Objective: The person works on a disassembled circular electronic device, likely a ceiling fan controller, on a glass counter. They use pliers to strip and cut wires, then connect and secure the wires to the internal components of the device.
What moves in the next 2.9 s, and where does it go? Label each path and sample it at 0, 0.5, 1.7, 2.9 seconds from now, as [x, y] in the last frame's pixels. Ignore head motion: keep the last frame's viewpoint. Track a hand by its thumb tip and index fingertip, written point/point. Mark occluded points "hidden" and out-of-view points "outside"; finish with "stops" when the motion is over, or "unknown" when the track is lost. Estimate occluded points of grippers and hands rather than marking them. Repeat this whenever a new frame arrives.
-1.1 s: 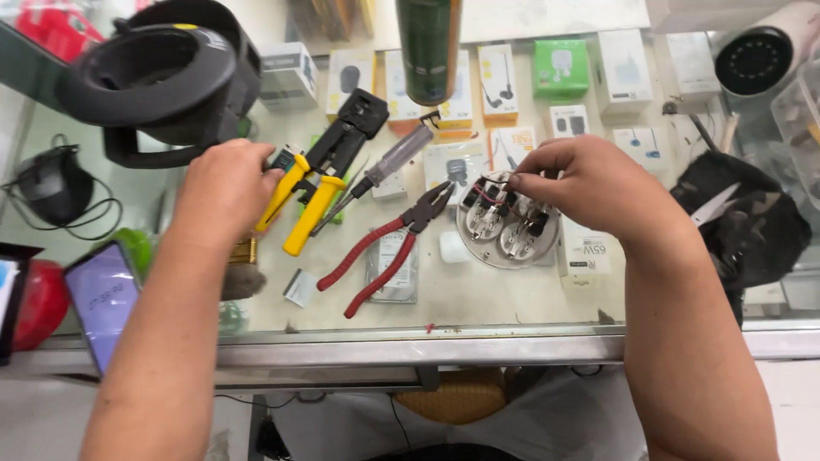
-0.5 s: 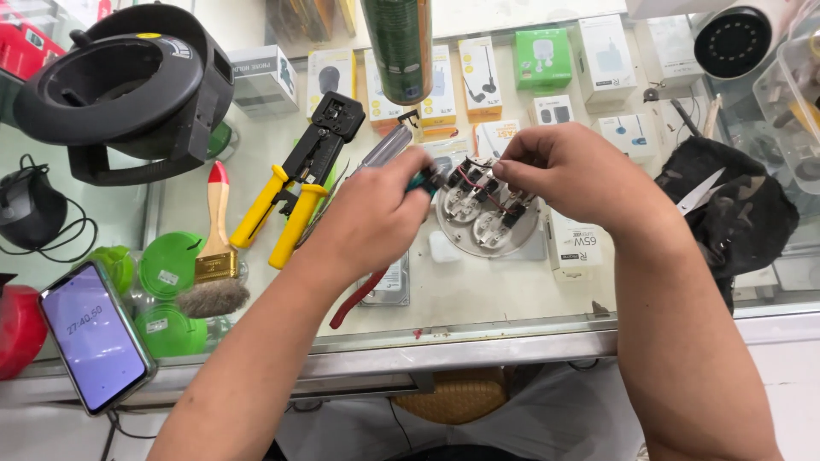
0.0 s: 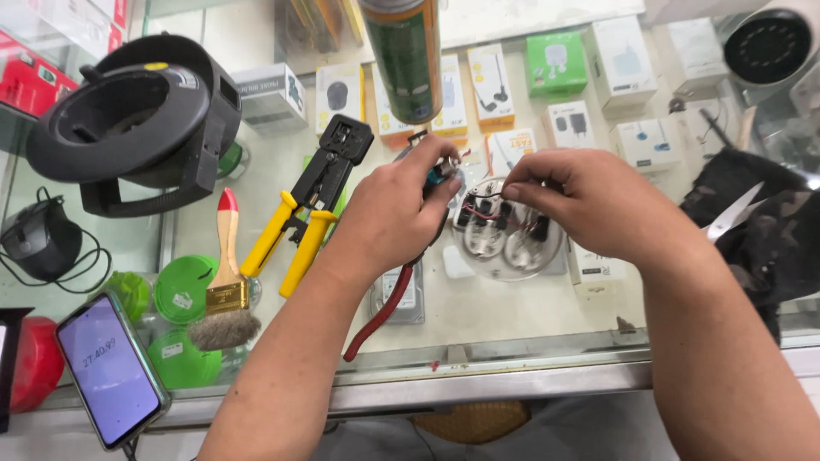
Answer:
teal lighter: [438, 177] [440, 181] [459, 224] [460, 228]
round clear electronic device with wires: [507, 229] [506, 233] [506, 246] [504, 248]
left hand: [458, 182]/[452, 164] [462, 184]/[440, 189] [451, 210]/[434, 222] [452, 224]/[443, 220]
right hand: [511, 190]/[511, 203] [500, 193]/[494, 196] [497, 216]/[488, 220] [492, 217]/[487, 218]

